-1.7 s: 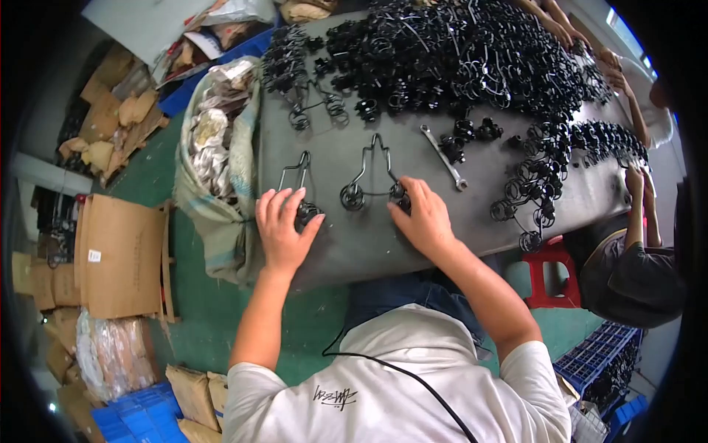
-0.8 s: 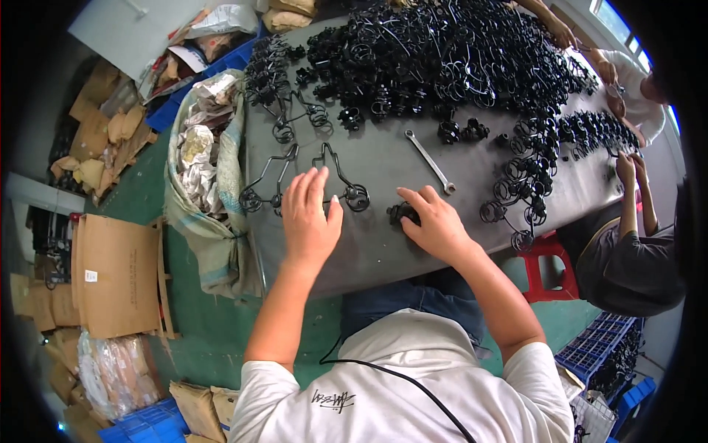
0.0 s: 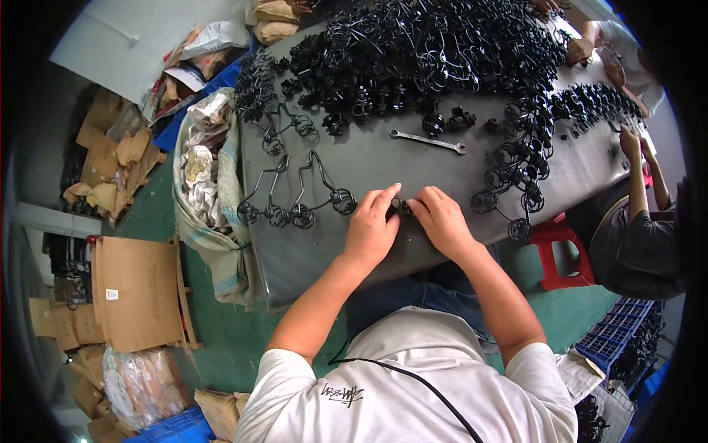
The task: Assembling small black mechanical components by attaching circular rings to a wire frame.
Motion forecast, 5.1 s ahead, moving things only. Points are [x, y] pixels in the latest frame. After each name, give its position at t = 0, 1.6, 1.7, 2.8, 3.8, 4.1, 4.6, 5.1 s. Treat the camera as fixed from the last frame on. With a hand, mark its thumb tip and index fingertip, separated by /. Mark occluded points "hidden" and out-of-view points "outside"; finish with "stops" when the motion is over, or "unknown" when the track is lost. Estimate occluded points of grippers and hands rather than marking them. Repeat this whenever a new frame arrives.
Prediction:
black wire frame with two coil springs: [319, 193] [319, 193] [319, 193] [346, 210] [365, 220] stops
black metal clamp with bolt: [400, 208] [410, 193] [410, 193] [401, 187] [352, 205] [353, 203] [351, 198] [349, 197]
left hand: [394, 216]/[397, 186] [400, 199]/[399, 169] [399, 199]/[399, 170] [360, 233]/[358, 224] [350, 212]/[348, 203] [353, 219]/[346, 199] [355, 215]/[350, 190] [355, 215]/[349, 187]
right hand: [412, 205]/[421, 205] [423, 200]/[416, 174] [422, 201]/[414, 176] [416, 192]/[408, 172] [371, 202]/[354, 188] [372, 200]/[357, 183] [370, 194]/[361, 178] [364, 193]/[357, 180]

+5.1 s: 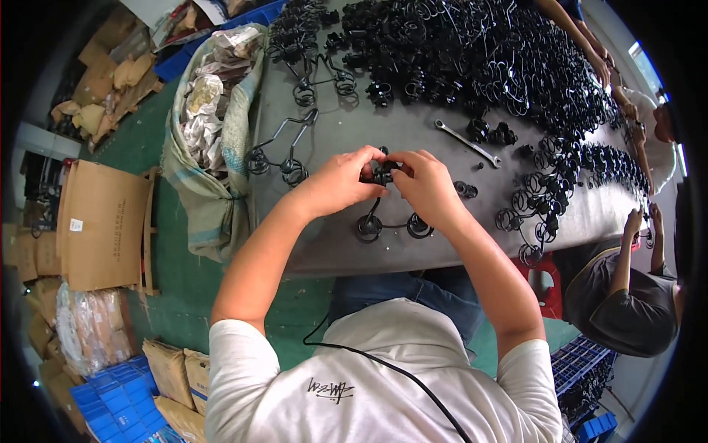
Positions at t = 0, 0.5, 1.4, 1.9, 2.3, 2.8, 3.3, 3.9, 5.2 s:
black ring washer: [460, 188] [456, 186] [448, 182] [406, 176] [404, 180] hidden hidden [419, 181] [395, 175]
right hand: [397, 175]/[391, 159] [422, 186]/[415, 162] [442, 184]/[452, 184] [408, 174]/[412, 186] [395, 166]/[409, 189] [391, 166]/[401, 187] [415, 178]/[409, 163] [416, 175]/[411, 168] [394, 175]/[401, 173]

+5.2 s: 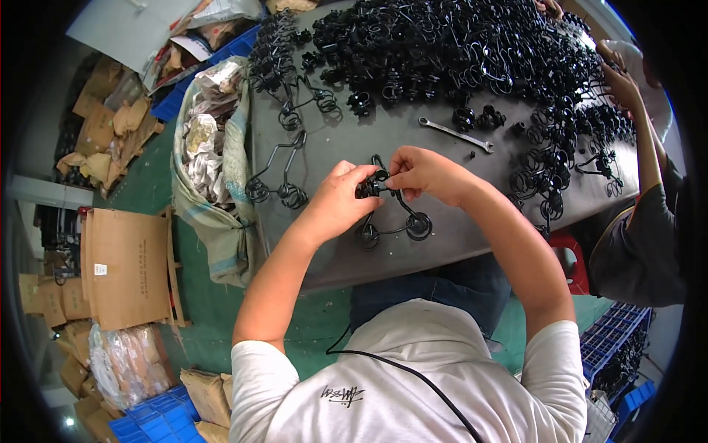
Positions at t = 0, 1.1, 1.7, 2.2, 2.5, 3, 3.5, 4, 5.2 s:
black wire frame with two coil springs: [389, 206] [367, 205] [376, 211] [375, 209] [384, 211] [391, 216] [382, 209] [387, 211] [396, 215]
black metal clamp with bolt: [371, 186] [354, 189] [357, 193] [358, 189] [367, 189] [369, 190] [366, 188] [373, 188] [379, 194]
small black nut: [471, 155] [471, 155] [471, 155] [471, 155] [471, 155] [471, 155] [449, 170] [425, 187] [393, 199]
black ring washer: [384, 182] [364, 187] [362, 195] [363, 188] [373, 189] hidden hidden hidden hidden
black ring washer: [468, 183] [468, 183] [440, 192] [417, 199] [413, 189] [372, 195] [371, 190] [378, 191] [386, 199]
left hand: [379, 203]/[374, 170] [352, 195]/[340, 198] [347, 201]/[347, 205] [351, 196]/[349, 200] [357, 195]/[356, 200] [362, 195]/[357, 200] [356, 195]/[353, 199] [362, 194]/[358, 197] [373, 198]/[364, 200]
right hand: [385, 181]/[393, 178] [359, 195]/[376, 156] [446, 212]/[444, 197] [423, 209]/[423, 193] [419, 201]/[417, 183] [387, 206]/[383, 184] [478, 167]/[477, 148] [425, 193]/[427, 183] [398, 215]/[398, 204]

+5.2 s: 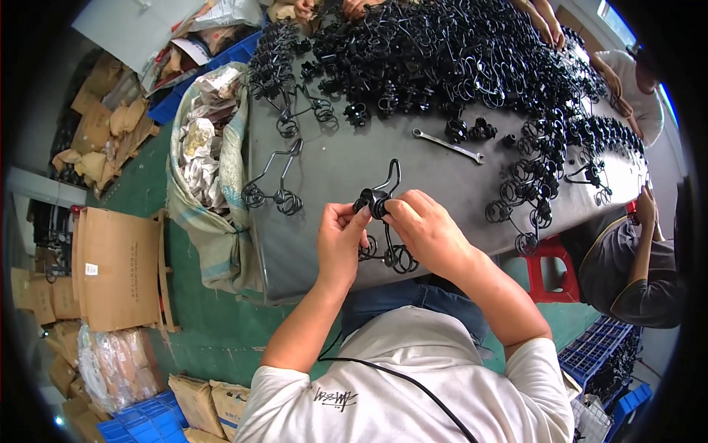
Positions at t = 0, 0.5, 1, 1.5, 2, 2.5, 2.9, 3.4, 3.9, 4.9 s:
black wire frame with two coil springs: [388, 223] [391, 224] [390, 224] [390, 223] [377, 219] [364, 215] [364, 215] [365, 215] [366, 218] [371, 218]
silver combination wrench: [448, 146] [448, 146] [448, 146] [448, 146] [448, 146] [448, 146] [428, 154] [435, 196] [422, 225] [388, 160]
black metal clamp with bolt: [373, 203] [377, 204] [377, 208] [378, 209] [370, 212] [357, 201] [360, 194] [367, 191] stops
small black nut: [386, 207] [392, 209] [391, 212] [393, 213] [389, 211] [376, 201] [379, 193] [380, 190] [380, 192] hidden
black ring washer: [379, 206] [388, 206] [389, 209] [388, 210] [384, 213] [370, 202] [373, 193] [374, 191] [374, 192] hidden
left hand: [366, 206]/[357, 208] [373, 209]/[359, 209] [375, 212]/[359, 212] [374, 214]/[358, 213] [371, 217]/[349, 214] [354, 214]/[336, 210] [358, 205]/[338, 186] [356, 204]/[358, 184] [358, 198]/[358, 183] [359, 197]/[362, 181]
right hand: [390, 223]/[391, 212] [400, 221]/[398, 209] [400, 220]/[400, 211] [397, 221]/[410, 221] [394, 203]/[406, 221] [391, 180]/[399, 198] [433, 156]/[432, 145] [426, 192]/[427, 186] [402, 213]/[396, 202] [387, 164]/[385, 177]

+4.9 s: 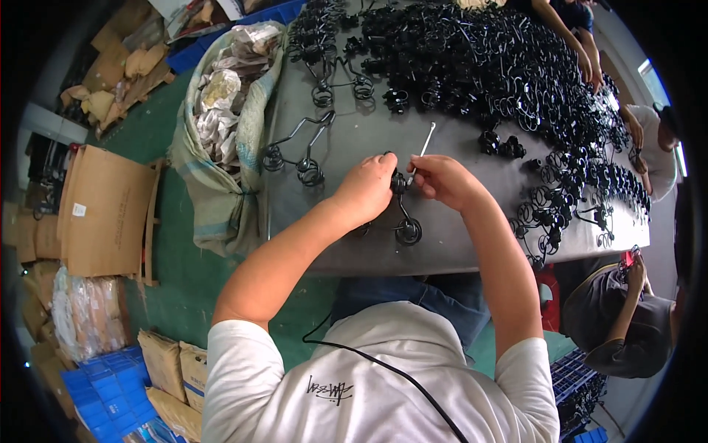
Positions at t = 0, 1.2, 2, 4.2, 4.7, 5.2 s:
black wire frame with two coil springs: [389, 207] [389, 206] [377, 201] [473, 187] [468, 202] [476, 208]
silver combination wrench: [421, 154] [423, 143] hidden [427, 138] stops
black metal clamp with bolt: [395, 182] [394, 181] [376, 179] hidden hidden hidden
nested row of assembled black spring frames: [548, 208] [548, 208] [548, 208] [518, 175] [523, 184] [529, 180]
left hand: [382, 184]/[389, 169] [381, 184]/[386, 169] [370, 182]/[378, 167] [481, 181]/[495, 159] [489, 183]/[504, 162] [500, 186]/[503, 162]
right hand: [417, 158]/[412, 170] [412, 150]/[410, 164] [393, 165]/[400, 166] [551, 166]/[556, 162] [552, 190]/[565, 181] [492, 225]/[515, 205]

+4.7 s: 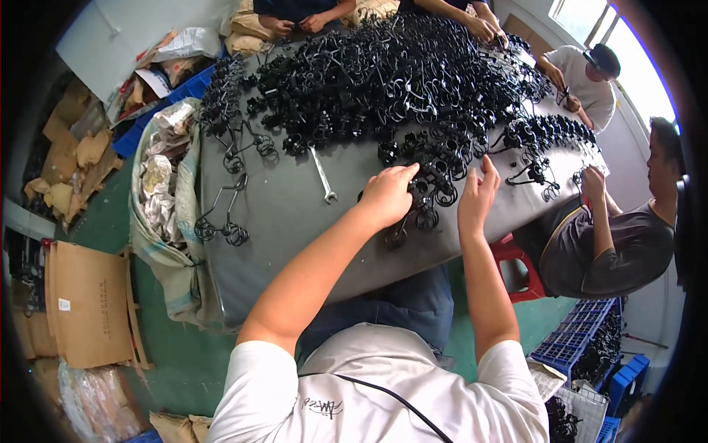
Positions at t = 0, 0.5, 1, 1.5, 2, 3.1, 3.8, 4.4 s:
black wire frame with two coil springs: [223, 214] [223, 214] [223, 214] [223, 214] [223, 214] [243, 233] [236, 233] [236, 233]
black metal clamp with bolt: hidden hidden hidden hidden hidden [298, 214] [307, 239] [305, 241]
left hand: [404, 189]/[415, 164] [416, 188]/[414, 164] [411, 191]/[413, 171] [315, 208]/[315, 181] [224, 250]/[208, 234] [230, 236]/[224, 230] [305, 247]/[299, 223] [303, 250]/[302, 223]
right hand: [473, 170]/[485, 156] [416, 228]/[431, 201] [471, 163]/[488, 147] [463, 141]/[487, 128] [448, 185]/[457, 159] [303, 226]/[294, 197] [322, 207]/[327, 207] [322, 246]/[327, 238]

